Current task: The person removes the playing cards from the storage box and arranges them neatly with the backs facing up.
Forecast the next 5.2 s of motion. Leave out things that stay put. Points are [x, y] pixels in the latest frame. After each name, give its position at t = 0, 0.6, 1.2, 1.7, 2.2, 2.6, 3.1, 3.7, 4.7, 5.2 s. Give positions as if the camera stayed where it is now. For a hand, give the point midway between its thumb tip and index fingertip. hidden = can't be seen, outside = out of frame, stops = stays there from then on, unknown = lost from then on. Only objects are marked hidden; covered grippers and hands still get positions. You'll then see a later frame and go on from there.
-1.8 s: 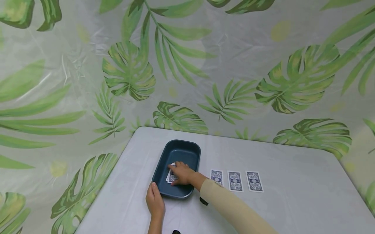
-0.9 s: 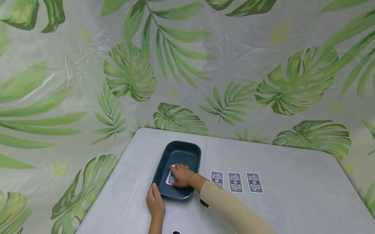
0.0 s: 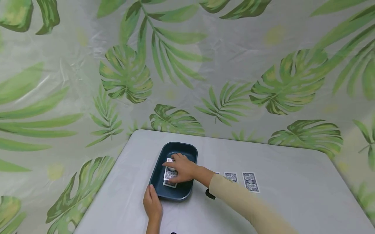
blue-backed playing card: [172, 169] [206, 166] [245, 171] [266, 179] [273, 186] stops
right hand: [169, 172] [204, 172] [242, 175] [262, 182] [270, 188] [270, 190] [269, 189] [269, 189] [269, 189] [263, 178]

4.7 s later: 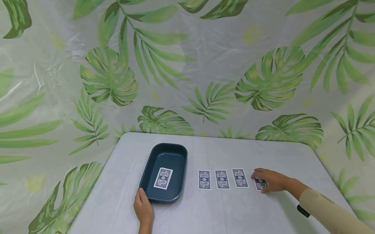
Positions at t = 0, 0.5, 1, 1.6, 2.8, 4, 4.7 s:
right hand: [257, 184] [251, 173] [217, 151] [176, 157] [160, 175] stops

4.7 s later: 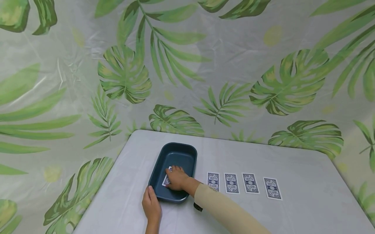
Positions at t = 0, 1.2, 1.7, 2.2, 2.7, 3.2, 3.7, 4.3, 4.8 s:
blue-backed playing card: [169, 177] [173, 171] [199, 167] [231, 169] [270, 171] [291, 189] [296, 193] stops
right hand: [169, 177] [172, 175] [198, 173] [227, 173] [264, 174] [285, 190] [290, 195] stops

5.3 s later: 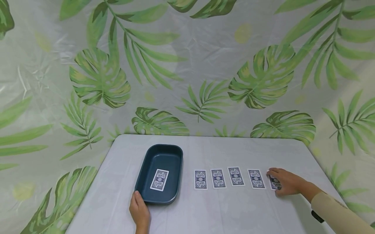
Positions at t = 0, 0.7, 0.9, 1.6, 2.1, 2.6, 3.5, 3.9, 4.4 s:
right hand: [271, 182] [270, 179] [263, 170] [202, 149] [173, 158] [158, 172] [156, 181] stops

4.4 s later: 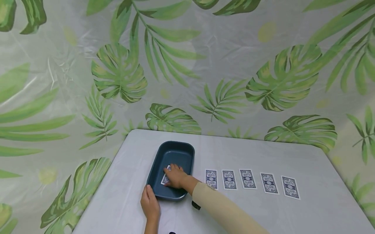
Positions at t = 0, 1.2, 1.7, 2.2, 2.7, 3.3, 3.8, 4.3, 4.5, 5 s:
blue-backed playing card: [168, 175] [167, 175] [168, 175] [168, 173] [189, 159] [253, 165] [292, 178] [308, 187] [312, 190] [314, 193]
right hand: [167, 177] [165, 180] [166, 179] [168, 176] [190, 164] [251, 170] [290, 182] [305, 189] [309, 192] [312, 195]

